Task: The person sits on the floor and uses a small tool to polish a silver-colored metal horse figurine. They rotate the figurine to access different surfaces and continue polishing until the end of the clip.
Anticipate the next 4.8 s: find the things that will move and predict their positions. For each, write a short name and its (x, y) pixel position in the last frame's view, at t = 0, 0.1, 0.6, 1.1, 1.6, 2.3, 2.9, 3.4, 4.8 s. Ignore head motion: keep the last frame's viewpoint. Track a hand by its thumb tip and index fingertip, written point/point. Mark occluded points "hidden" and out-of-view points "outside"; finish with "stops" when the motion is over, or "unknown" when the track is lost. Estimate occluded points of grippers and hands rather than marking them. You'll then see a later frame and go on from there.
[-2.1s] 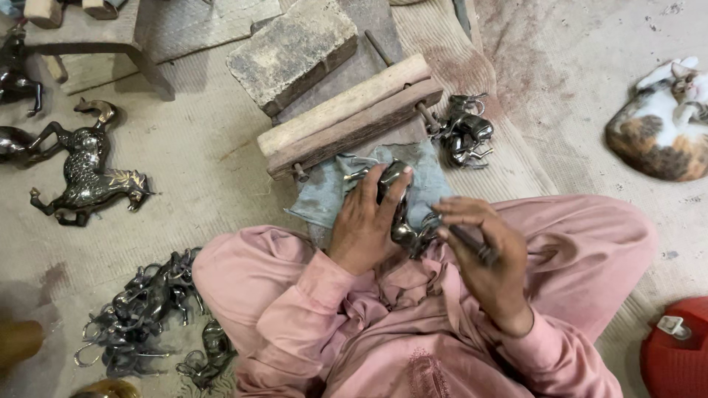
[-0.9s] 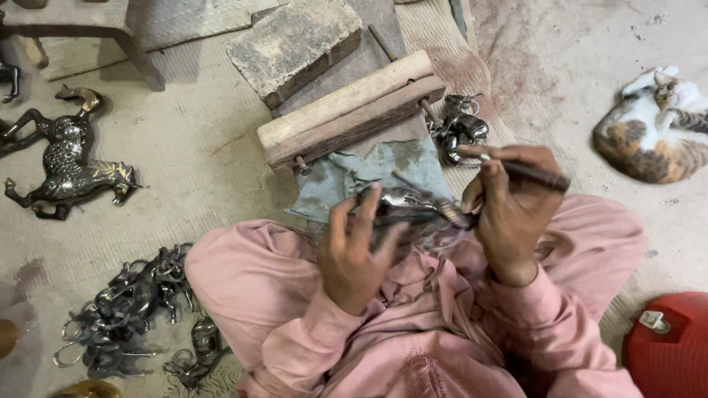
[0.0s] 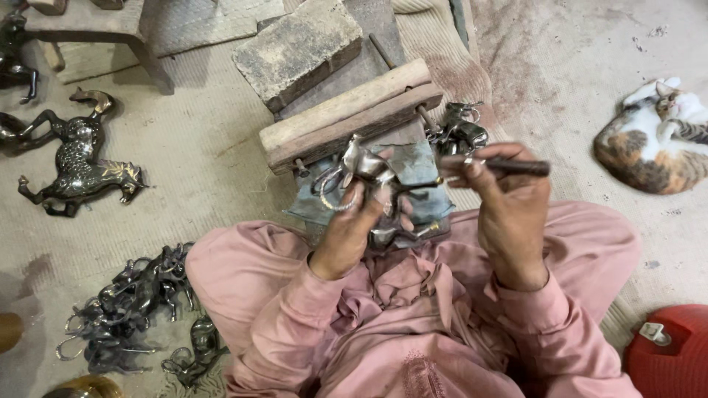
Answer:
shiny metal horned animal figurine: (383, 193) (385, 200) (400, 213) stops
small dark-handled hand tool: (503, 165) (480, 182) (437, 210) (436, 205) (442, 211) (440, 221) (455, 230) (453, 238) (438, 210)
left hand: (392, 199)/(388, 154) (407, 228)/(385, 163) (423, 240)/(404, 179) (424, 239)/(409, 186) (423, 238)/(404, 181) (425, 240)/(409, 192) (428, 238)/(409, 187) (428, 240)/(405, 186) (430, 246)/(410, 186)
right hand: (476, 160)/(478, 153) (460, 184)/(460, 175) (418, 208)/(422, 199) (413, 206)/(422, 192) (420, 209)/(424, 199) (420, 220)/(428, 209) (435, 226)/(441, 220) (427, 229)/(439, 228) (414, 207)/(416, 196)

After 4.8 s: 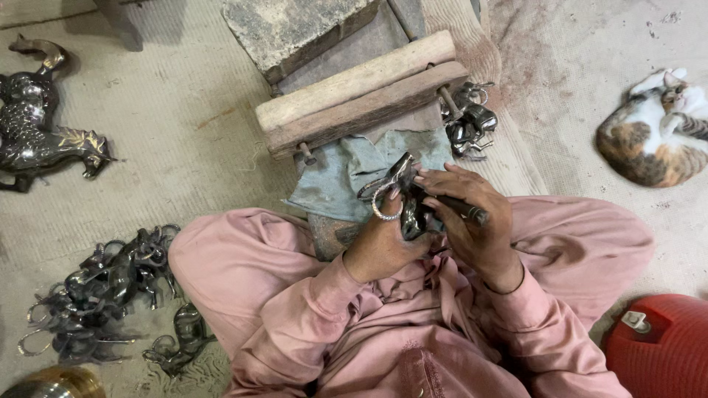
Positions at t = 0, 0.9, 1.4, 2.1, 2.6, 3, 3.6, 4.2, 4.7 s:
small dark-handled hand tool: (455, 205) (455, 206) (458, 214) (456, 219) (464, 226) (461, 234) (458, 240) (452, 247) (457, 207)
left hand: (438, 239)/(420, 175) (436, 236)/(417, 171) (432, 236)/(410, 166) (429, 234)/(410, 168) (436, 234)/(408, 167) (435, 232)/(411, 167) (434, 238)/(413, 171) (430, 237)/(418, 176) (435, 241)/(415, 170)
right hand: (427, 200)/(432, 189) (427, 202)/(436, 191) (433, 206)/(437, 197) (431, 213)/(439, 202) (443, 221)/(448, 214) (431, 218)/(446, 223) (429, 229)/(440, 232) (428, 238)/(442, 242) (433, 192)/(445, 195)

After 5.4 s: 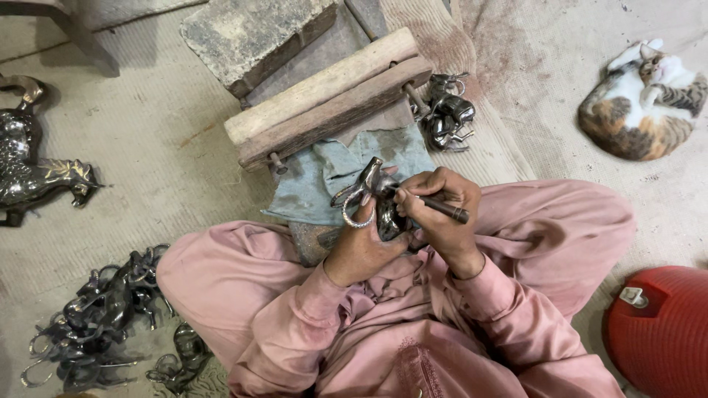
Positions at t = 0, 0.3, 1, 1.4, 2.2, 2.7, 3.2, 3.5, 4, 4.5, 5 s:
shiny metal horned animal figurine: (386, 208) (384, 207) (384, 206) (371, 193) stops
small dark-handled hand tool: (434, 205) (428, 209) (436, 206) (446, 220) (425, 157) (418, 152) (423, 162) (425, 176) (424, 190) (418, 163) (417, 163)
left hand: (420, 239)/(393, 171) (416, 235)/(392, 174) (414, 235)/(392, 171) (387, 222)/(376, 174) (382, 208)/(360, 168) stops
right hand: (404, 193)/(418, 198) (399, 199)/(412, 201) (408, 193)/(417, 197) (421, 215)/(431, 212) (402, 164)/(406, 152) (397, 156)/(401, 148) (400, 167)/(406, 158) (401, 175)/(408, 170) (404, 193)/(408, 185) (397, 166)/(401, 156) (395, 168)/(401, 158)

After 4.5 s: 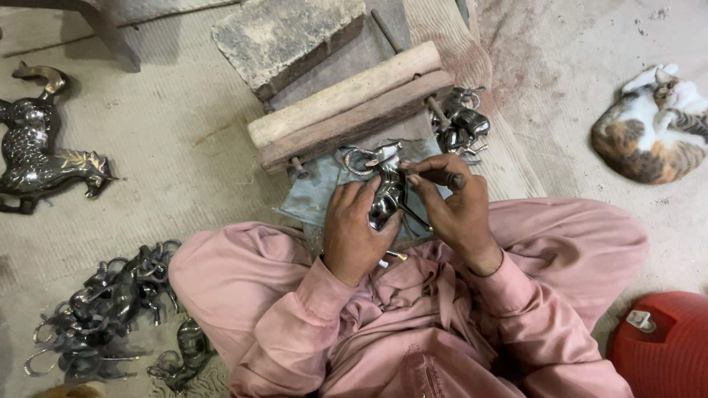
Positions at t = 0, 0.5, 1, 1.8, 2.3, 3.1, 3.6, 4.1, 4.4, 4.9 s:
small dark-handled hand tool: (435, 175) (433, 175) (432, 189) (454, 209) (447, 160) (426, 202) (430, 187) (434, 203) (433, 212) (434, 212)
left hand: (398, 214)/(379, 176) (400, 216)/(379, 177) (399, 216)/(378, 176) (399, 213)/(378, 174) (370, 197)/(369, 174) (366, 197)/(359, 165) stops
right hand: (414, 176)/(418, 167) (411, 178)/(417, 169) (410, 188)/(418, 179) (426, 208)/(434, 200) (427, 160)/(435, 152) (399, 191)/(411, 194) (404, 192)/(416, 188) (408, 207)/(420, 205) (412, 217)/(421, 212) (416, 225)/(420, 217)

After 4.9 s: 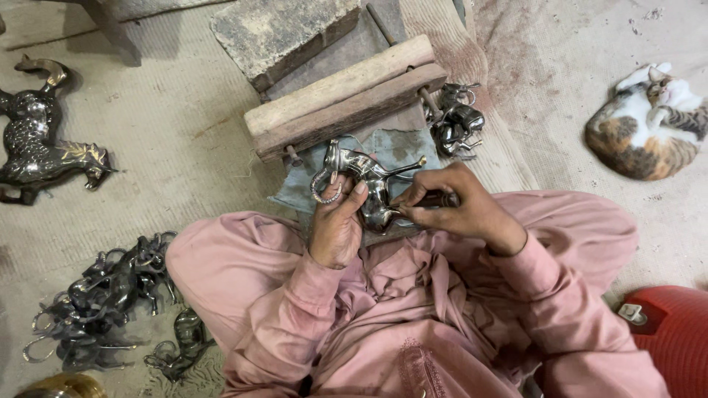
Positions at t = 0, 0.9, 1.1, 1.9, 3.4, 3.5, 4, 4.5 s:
small dark-handled hand tool: (427, 202) (433, 206) (425, 201) (425, 190) (429, 209) (429, 207) (428, 200) (436, 216)
right hand: (410, 215)/(414, 208) (424, 220)/(420, 217) (402, 202)/(405, 197) (399, 189)/(411, 189) (407, 215)/(413, 209) (408, 216)/(414, 209) (410, 216)/(411, 208) (424, 226)/(421, 219)

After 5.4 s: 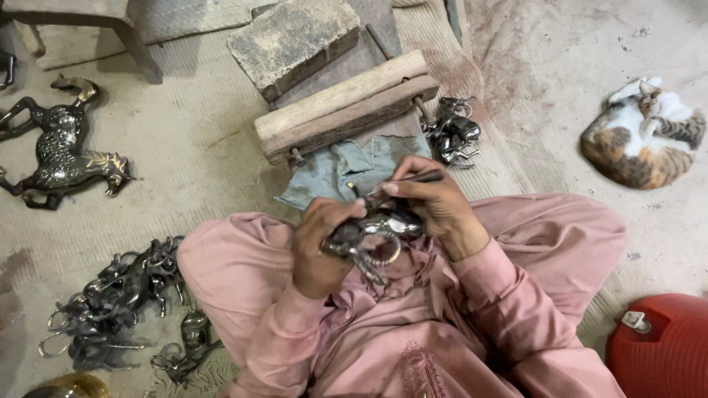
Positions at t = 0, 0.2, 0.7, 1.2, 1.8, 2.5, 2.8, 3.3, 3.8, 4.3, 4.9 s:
shiny metal horned animal figurine: (376, 227) (370, 228) (370, 237) (370, 239) (372, 239) (371, 235) (370, 228) (372, 208) (371, 205) (369, 197) (369, 169)
small dark-handled hand tool: (409, 181) (410, 171) (428, 209) (422, 218) (420, 204) (439, 218) (446, 222) (450, 212) (448, 202) (446, 209) (447, 170)
left hand: (379, 235)/(362, 201) (356, 249)/(354, 230) (352, 265)/(359, 236) (362, 271)/(363, 241) (360, 269)/(359, 237) (345, 259)/(358, 230) (345, 251)/(357, 221) (351, 229)/(357, 198) (352, 215)/(356, 193) (349, 211)/(354, 186) (357, 155)/(345, 148)
right hand: (392, 183)/(399, 181) (384, 174)/(393, 170) (413, 215)/(415, 204) (405, 220)/(405, 210) (404, 217)/(404, 224) (422, 231)/(416, 227) (428, 230)/(427, 221) (431, 214)/(435, 207) (431, 203)/(433, 198) (429, 211)/(433, 204) (427, 171)/(429, 165)

